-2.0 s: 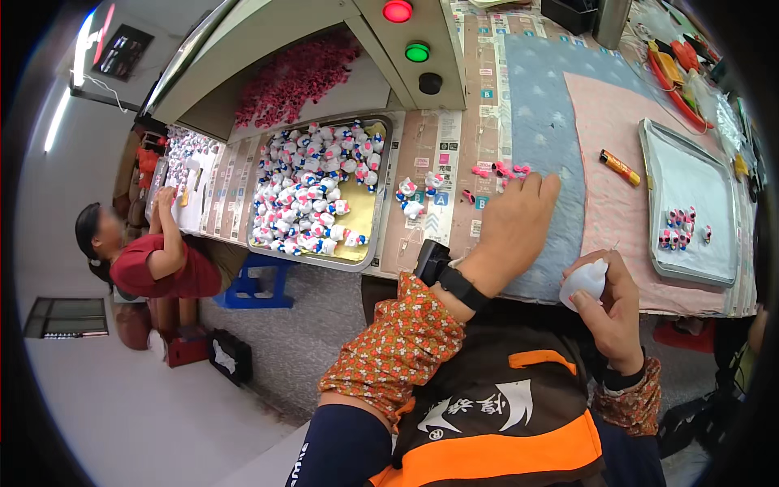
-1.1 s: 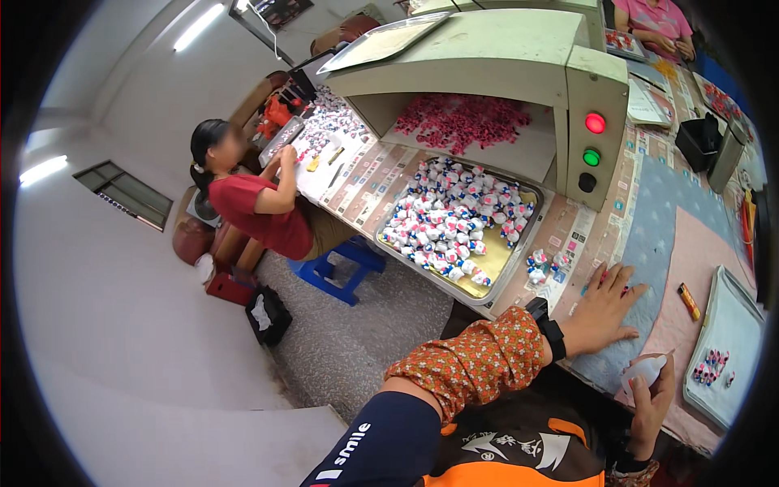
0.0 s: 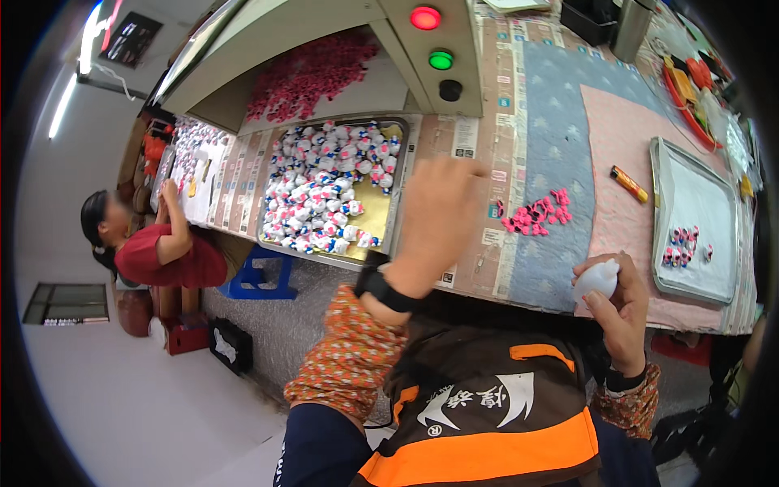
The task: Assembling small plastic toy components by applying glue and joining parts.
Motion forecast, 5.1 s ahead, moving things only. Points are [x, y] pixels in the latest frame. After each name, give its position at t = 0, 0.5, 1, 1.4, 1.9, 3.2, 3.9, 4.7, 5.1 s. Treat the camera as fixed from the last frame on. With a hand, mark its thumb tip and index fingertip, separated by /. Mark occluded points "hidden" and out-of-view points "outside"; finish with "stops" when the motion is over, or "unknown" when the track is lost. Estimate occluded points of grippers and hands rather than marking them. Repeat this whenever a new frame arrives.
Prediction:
translucent glue bottle: [596, 281] [583, 288] [604, 313] [576, 350] [563, 355] [561, 354] [610, 193] [606, 188] [606, 188]
white cat figurine: [450, 190] [450, 191] [504, 270] [505, 308] [505, 318] [501, 324] [508, 309] stops
left hand: [476, 184]/[481, 174] [449, 200]/[450, 182] [502, 282]/[512, 253] [509, 323]/[509, 295] [505, 332]/[506, 302] [503, 337]/[510, 309] [507, 322]/[515, 290] [507, 321]/[515, 294] [502, 318]/[508, 296]
right hand: [591, 296]/[593, 269] [579, 301]/[576, 269] [589, 329]/[604, 293] [558, 365]/[571, 333] [545, 365]/[558, 340] [545, 365]/[556, 340] [608, 203]/[612, 177] [578, 221]/[573, 207] [579, 262]/[581, 256]

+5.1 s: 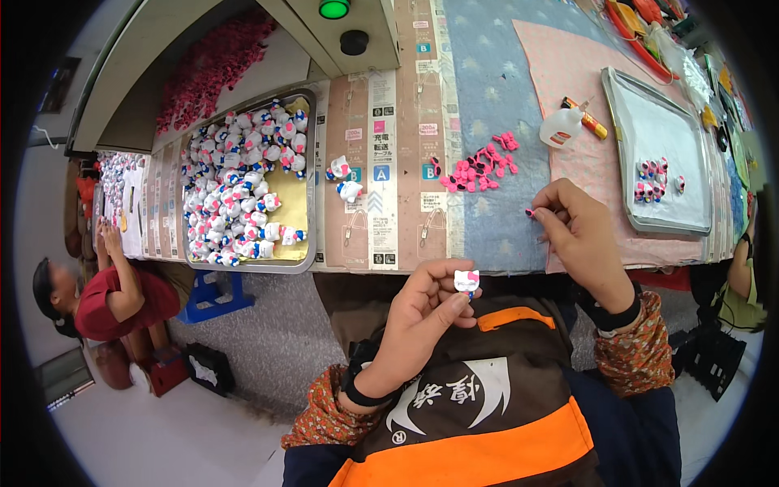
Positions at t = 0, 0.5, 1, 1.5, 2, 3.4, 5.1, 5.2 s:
white cat figurine: [467, 282] [467, 284] [474, 283] [481, 292] [483, 295] [478, 306] [480, 317] [481, 317]
pink toy sunglasses: [531, 213] [530, 210] [490, 288] [484, 302] [484, 304] [480, 314] [481, 324] [481, 324]
left hand: [465, 296]/[467, 267] [462, 298]/[465, 265] [468, 299]/[467, 266] [474, 310]/[475, 274] [479, 313]/[480, 276] [470, 310]/[474, 288] [469, 315]/[480, 300] [468, 316]/[480, 301]
right hand: [542, 214]/[544, 207] [542, 218]/[546, 211] [509, 294]/[511, 285] [503, 304]/[510, 299] [500, 306]/[513, 299] [487, 318]/[496, 301] [484, 327]/[499, 318] [484, 327]/[499, 318]

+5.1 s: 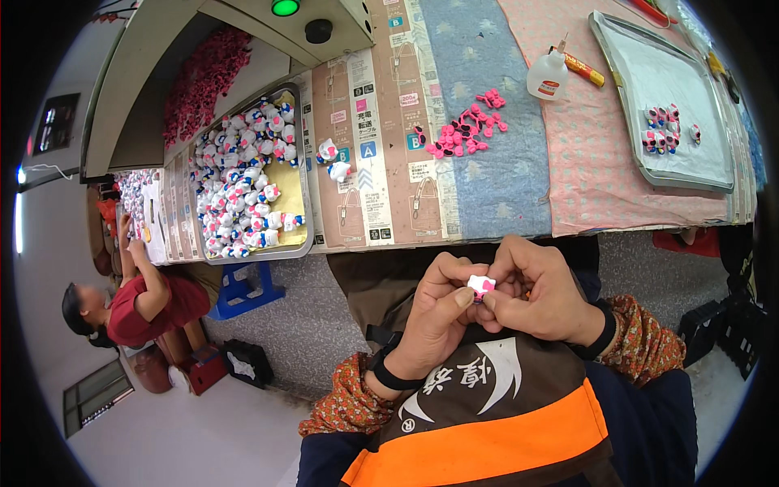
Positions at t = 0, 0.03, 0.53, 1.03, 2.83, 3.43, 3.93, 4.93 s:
translucent glue bottle: [548, 75] [548, 75] [548, 75] [548, 75] [548, 75] [548, 75] [558, 78] [590, 220]
white cat figurine: [481, 287] [481, 287] [474, 286] [477, 282] [649, 158] hidden hidden hidden
white cat figurine: [327, 151] [327, 151] [327, 151] [327, 151] [327, 151] [327, 151] [346, 168] [391, 211]
pink toy sunglasses: [482, 296] [482, 296] [473, 291] [477, 287] [651, 163] hidden hidden hidden
left hand: [468, 286]/[480, 270] [467, 287]/[480, 270] [453, 283]/[472, 266] [458, 282]/[470, 263] [466, 246]/[478, 228] [333, 195]/[334, 178] [325, 161]/[322, 146] [396, 228]/[396, 187]
right hand: [484, 299]/[501, 288] [484, 299]/[501, 289] [486, 295]/[496, 288] [483, 290]/[496, 283] [642, 166]/[651, 169] [632, 117]/[641, 82] [547, 96]/[552, 66] [569, 232]/[564, 181]

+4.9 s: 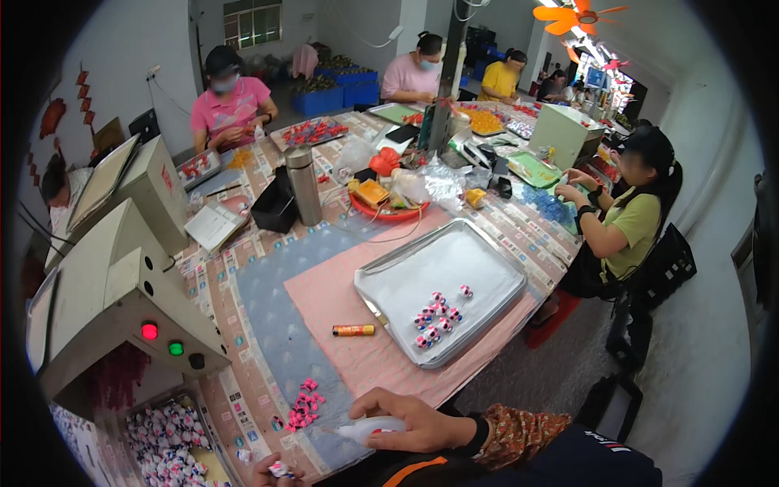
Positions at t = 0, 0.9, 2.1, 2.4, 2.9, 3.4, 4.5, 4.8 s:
translucent glue bottle: [371, 431] [387, 476] [387, 471] [388, 465] [341, 372] [345, 361] [380, 475] [379, 479]
white cat figurine: [280, 469] [344, 482] stops
left hand: [287, 477]/[277, 455] outside/[337, 473] stops
right hand: [369, 441]/[355, 417] [394, 485]/[378, 469] [391, 482]/[377, 465] [390, 473]/[381, 452] [349, 377]/[338, 348] [353, 364]/[343, 344] [391, 481]/[360, 469] [386, 485]/[359, 474]

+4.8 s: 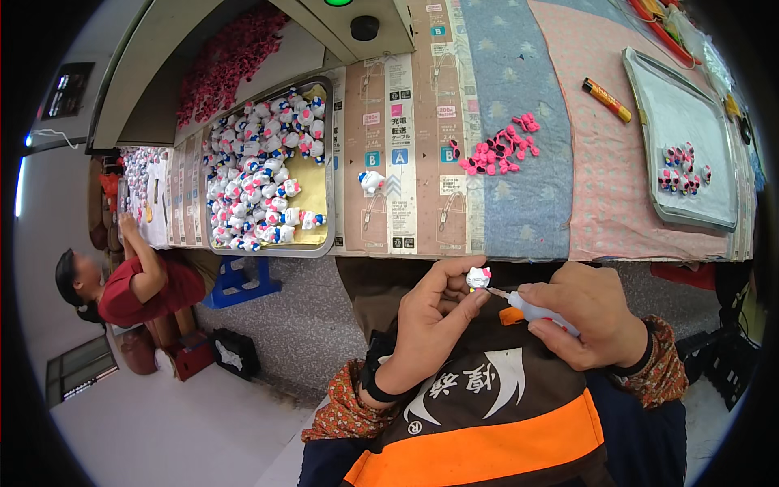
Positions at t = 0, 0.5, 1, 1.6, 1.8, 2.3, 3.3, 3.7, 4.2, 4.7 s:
translucent glue bottle: [545, 313] [584, 246] [585, 108] stops
white cat figurine: [478, 279] [475, 277] [476, 267] [481, 264] [476, 265] [475, 266] [481, 257] [483, 269] [489, 280] [489, 285]
pink toy sunglasses: hidden hidden hidden hidden hidden hidden [505, 250] [492, 285] [491, 289] [491, 292]
left hand: [483, 296]/[478, 260] [478, 292]/[477, 257] [473, 285]/[475, 247] [478, 278]/[481, 244] [473, 281]/[476, 246] [471, 281]/[475, 247] [477, 276]/[478, 238] [481, 288]/[475, 252] [485, 297]/[479, 261] [482, 299]/[482, 267]
right hand: [537, 323]/[532, 291] [583, 255]/[579, 208] [586, 120]/[590, 90] [543, 155]/[540, 141] [549, 159]/[541, 144] [534, 160]/[528, 149] [518, 252]/[513, 241] [510, 289]/[509, 278] [509, 291]/[517, 282] [506, 295]/[515, 288]

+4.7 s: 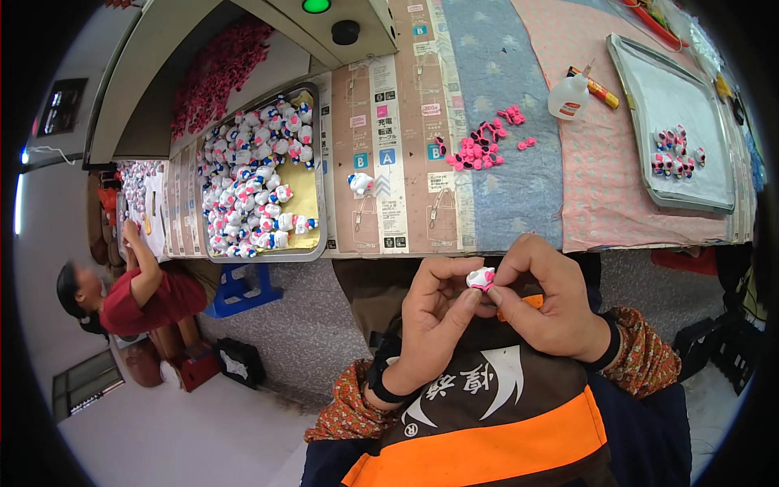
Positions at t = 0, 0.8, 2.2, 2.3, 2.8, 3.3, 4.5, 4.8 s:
white cat figurine: [481, 280] [479, 284] [474, 292] stops
pink toy sunglasses: [483, 287] [481, 291] [475, 299] [476, 301] [478, 302] [471, 300] stops
left hand: [475, 294]/[474, 263] [471, 297]/[469, 265] [467, 302]/[470, 274] [468, 304]/[470, 277] [468, 302]/[468, 280] [456, 294]/[467, 276] [460, 302]/[464, 278] [465, 306]/[467, 280]
right hand: [499, 289]/[507, 281] [486, 298]/[494, 277] [484, 304]/[494, 286] [484, 305]/[496, 288] [483, 305]/[497, 293] stops

